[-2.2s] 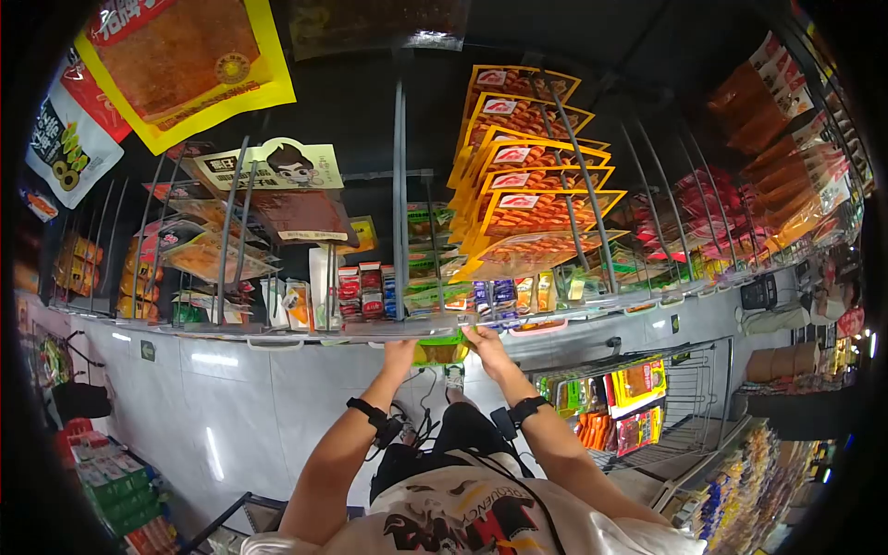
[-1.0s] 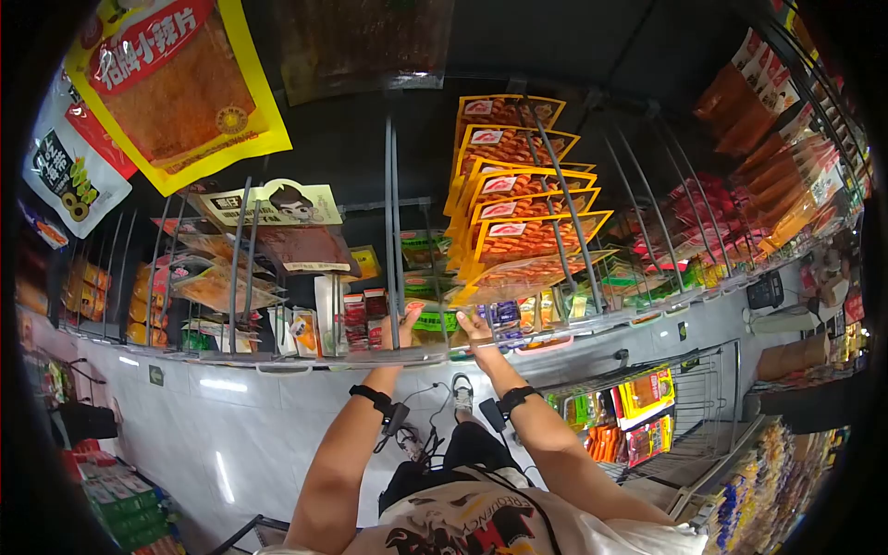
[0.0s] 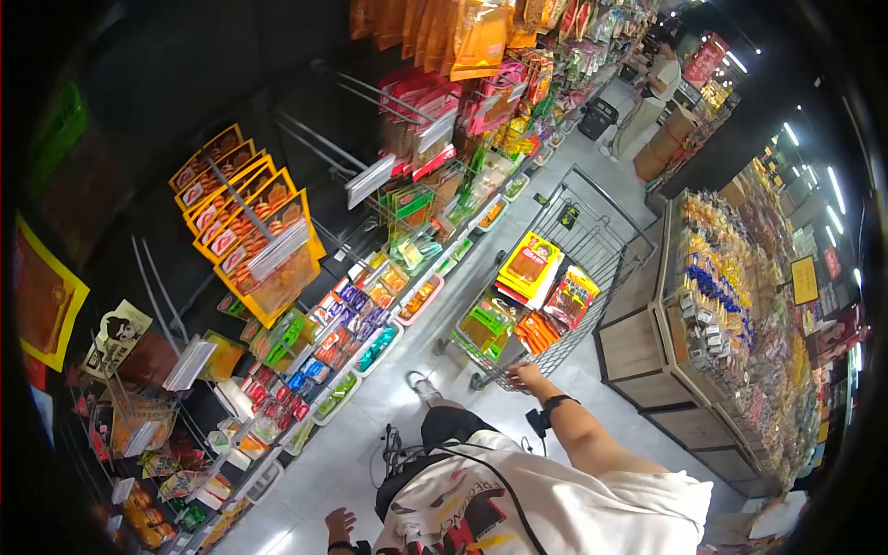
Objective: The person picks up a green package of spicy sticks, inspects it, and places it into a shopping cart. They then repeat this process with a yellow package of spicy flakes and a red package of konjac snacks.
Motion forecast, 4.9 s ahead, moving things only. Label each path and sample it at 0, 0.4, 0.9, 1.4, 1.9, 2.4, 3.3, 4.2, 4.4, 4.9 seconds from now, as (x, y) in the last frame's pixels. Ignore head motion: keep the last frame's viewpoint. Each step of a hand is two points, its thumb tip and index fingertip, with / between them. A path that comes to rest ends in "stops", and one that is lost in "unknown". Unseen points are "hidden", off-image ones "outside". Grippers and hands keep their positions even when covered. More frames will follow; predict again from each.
green spicy sticks package: (486, 327) (486, 327) (489, 318) (497, 314) (504, 286) (443, 364) (347, 438) (311, 368) (311, 373) (301, 360)
left hand: (341, 508)/(344, 509) (354, 468)/(356, 470) (395, 440)/(394, 442) (396, 418)/(394, 418) (354, 425)/(357, 419) (317, 478)/(325, 467) (327, 434)/(334, 426) (289, 372)/(293, 369) (290, 376)/(294, 373) (281, 362)/(287, 359)
right hand: (509, 368)/(506, 370) (505, 348)/(504, 351) (487, 333)/(487, 341) (491, 323)/(493, 323) (514, 313)/(509, 310) (464, 383)/(447, 361) (360, 411)/(356, 410) (322, 348)/(320, 345) (320, 347)/(319, 346) (313, 339)/(313, 339)

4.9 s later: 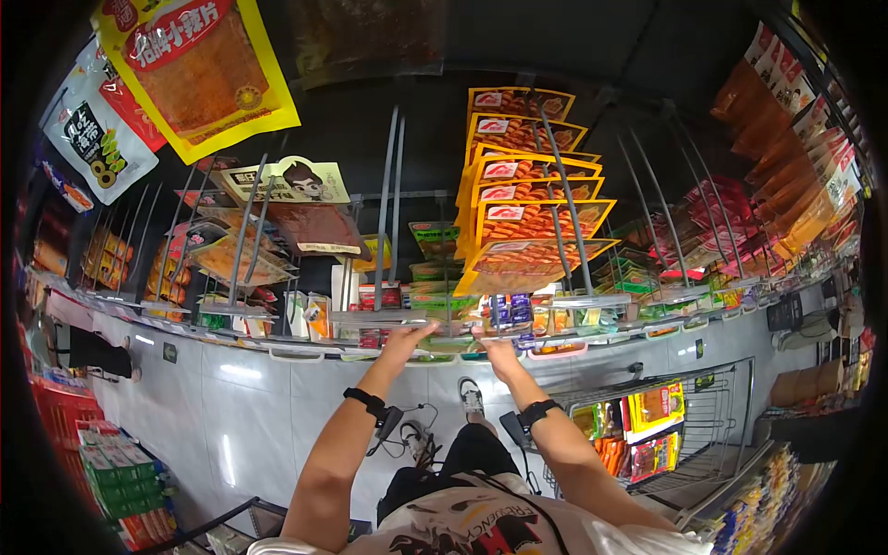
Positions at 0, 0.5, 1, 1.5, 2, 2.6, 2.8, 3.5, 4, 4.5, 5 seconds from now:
green spicy sticks package: (448, 337) (444, 312) (444, 300) stops
green spicy sticks package: (591, 420) (591, 420) (591, 420) (591, 420) (591, 420) (587, 421) (594, 417) (591, 434) (384, 496) (280, 476) (320, 495)
left hand: (432, 326)/(438, 326) (431, 298)/(434, 296) (404, 334)/(401, 326) (338, 433)/(343, 428) (412, 419)/(414, 417) (495, 438)/(487, 438) (503, 438)/(496, 439) (483, 473)/(485, 451) (382, 503)/(383, 483) (258, 499)/(250, 482) (249, 486)/(259, 473)
right hand: (475, 330)/(473, 327) (467, 306)/(466, 300) (489, 348)/(488, 346) (553, 448)/(553, 452) (595, 462)/(591, 458) (574, 431)/(570, 436) (576, 427)/(574, 428) (603, 445)/(598, 439) (391, 513)/(390, 508) (305, 517)/(302, 481) outside/(315, 533)

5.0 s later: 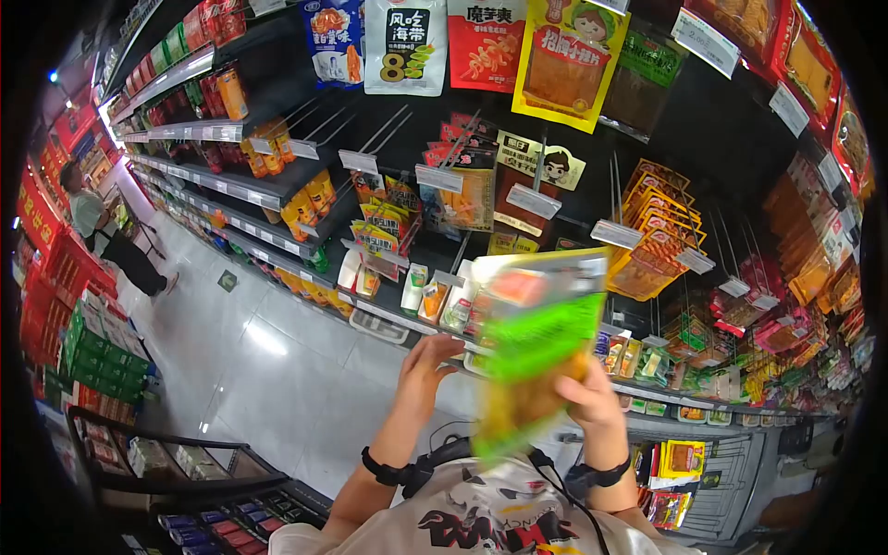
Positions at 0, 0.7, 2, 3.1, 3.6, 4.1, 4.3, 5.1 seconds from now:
green spicy sticks package: (534, 347) (540, 339) (564, 348) (569, 311) (569, 304) stops
left hand: (436, 346)/(449, 339) (478, 333)/(496, 332) (559, 327)/(559, 328) (551, 313)/(548, 308) (426, 393)/(426, 391) (496, 385)/(495, 384) (516, 387)/(517, 387) (580, 414)/(569, 409)
right hand: (563, 379)/(556, 351) (564, 364)/(561, 348) (583, 336)/(574, 343) (589, 320)/(584, 324) (605, 448)/(601, 450) (611, 499)/(606, 497) (629, 504)/(624, 503) (679, 467)/(674, 476)

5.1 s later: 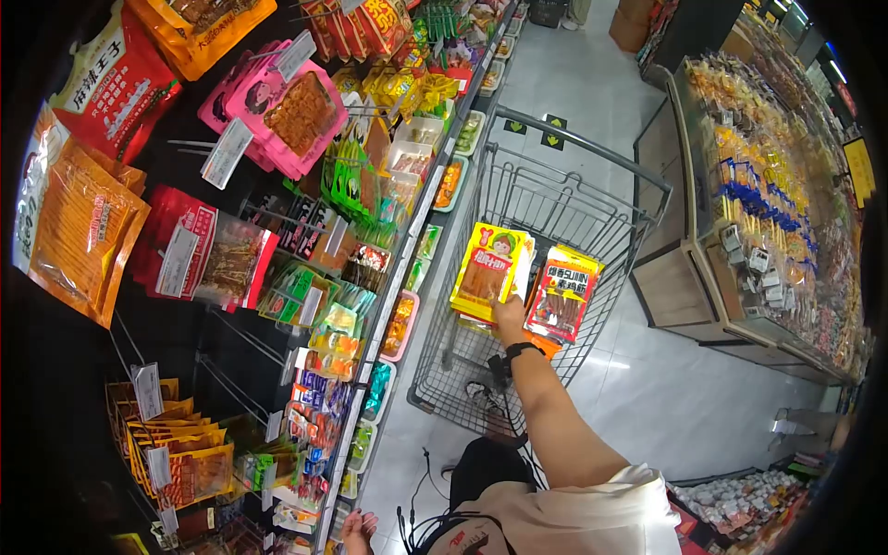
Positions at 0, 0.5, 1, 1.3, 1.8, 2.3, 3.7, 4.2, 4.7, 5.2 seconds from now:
yellow spicy flakes package: (487, 271) (537, 273) (287, 546) outside outside hidden hidden hidden hidden hidden
left hand: (358, 520)/(358, 513) (345, 514)/(348, 507) outside outside unknown
right hand: (493, 299)/(506, 302) (517, 311)/(530, 311) outside outside unknown

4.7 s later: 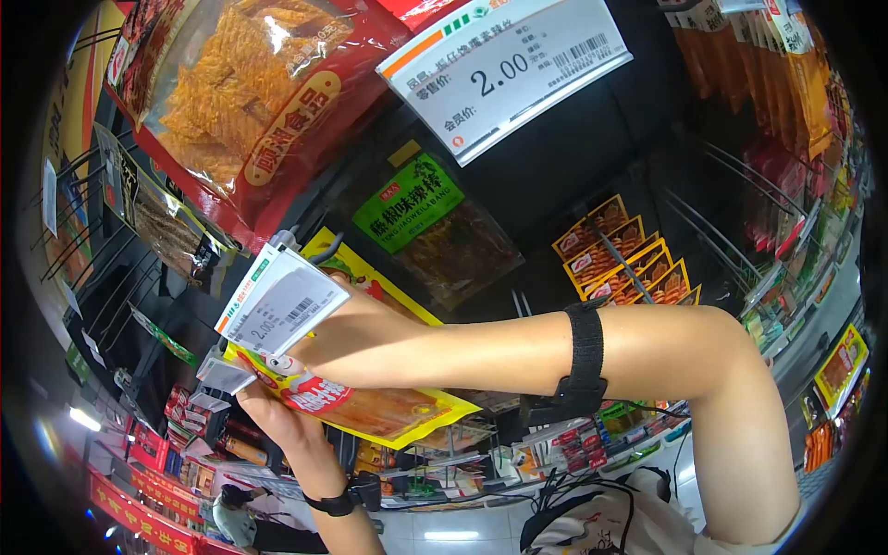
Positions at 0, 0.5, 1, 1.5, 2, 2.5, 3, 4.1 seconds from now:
yellow spicy flakes package: (354, 400) (373, 379) (382, 330) stops
yellow spicy flakes package: (841, 368) (841, 368) (841, 368) (841, 368) (841, 368) (841, 368) (841, 368) (755, 493)
left hand: (237, 370)/(248, 339) (273, 329)/(287, 312) (271, 367)/(267, 342) outside/(436, 552) (640, 504)/(642, 516) (625, 514)/(625, 524) (614, 515)/(616, 525) (627, 525)/(627, 530)
right hand: (286, 338)/(279, 337) (310, 305)/(324, 302) (372, 294)/(376, 280) (744, 496)/(740, 489) (765, 488)/(774, 480) (754, 499)/(761, 493) (765, 500)/(766, 499) (750, 517)/(752, 518)

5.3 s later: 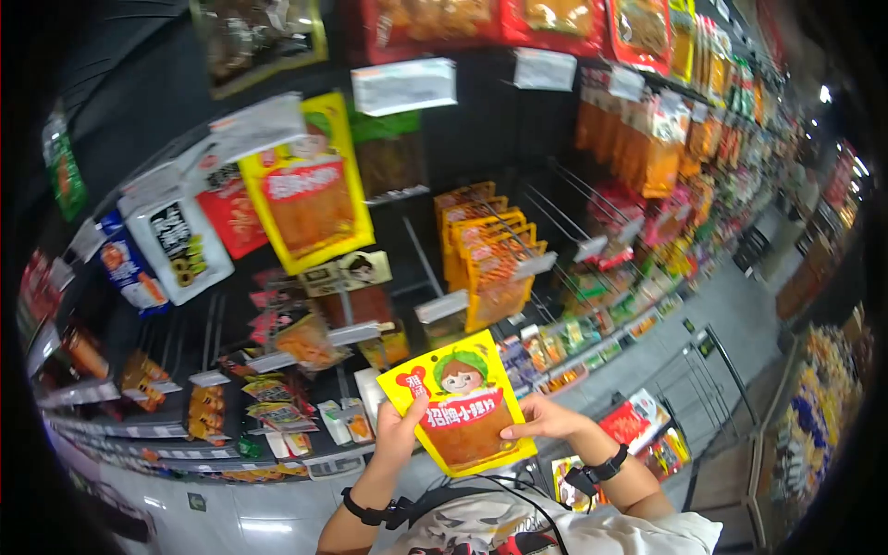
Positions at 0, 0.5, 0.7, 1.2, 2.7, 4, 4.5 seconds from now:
yellow spicy flakes package: (459, 405) (392, 342) (369, 267) (423, 182) (359, 179) hidden hidden
left hand: (426, 402)/(429, 389) (322, 339)/(333, 333) (260, 247)/(276, 237) (237, 195)/(251, 194) (257, 156)/(249, 154) (543, 408)/(535, 413) (525, 423)/(518, 428)
right hand: (507, 434)/(495, 429) (390, 296)/(381, 302) (335, 207)/(328, 217) (309, 149)/(307, 145) (334, 130)/(349, 120) (593, 490)/(594, 491) (576, 490)/(584, 487)

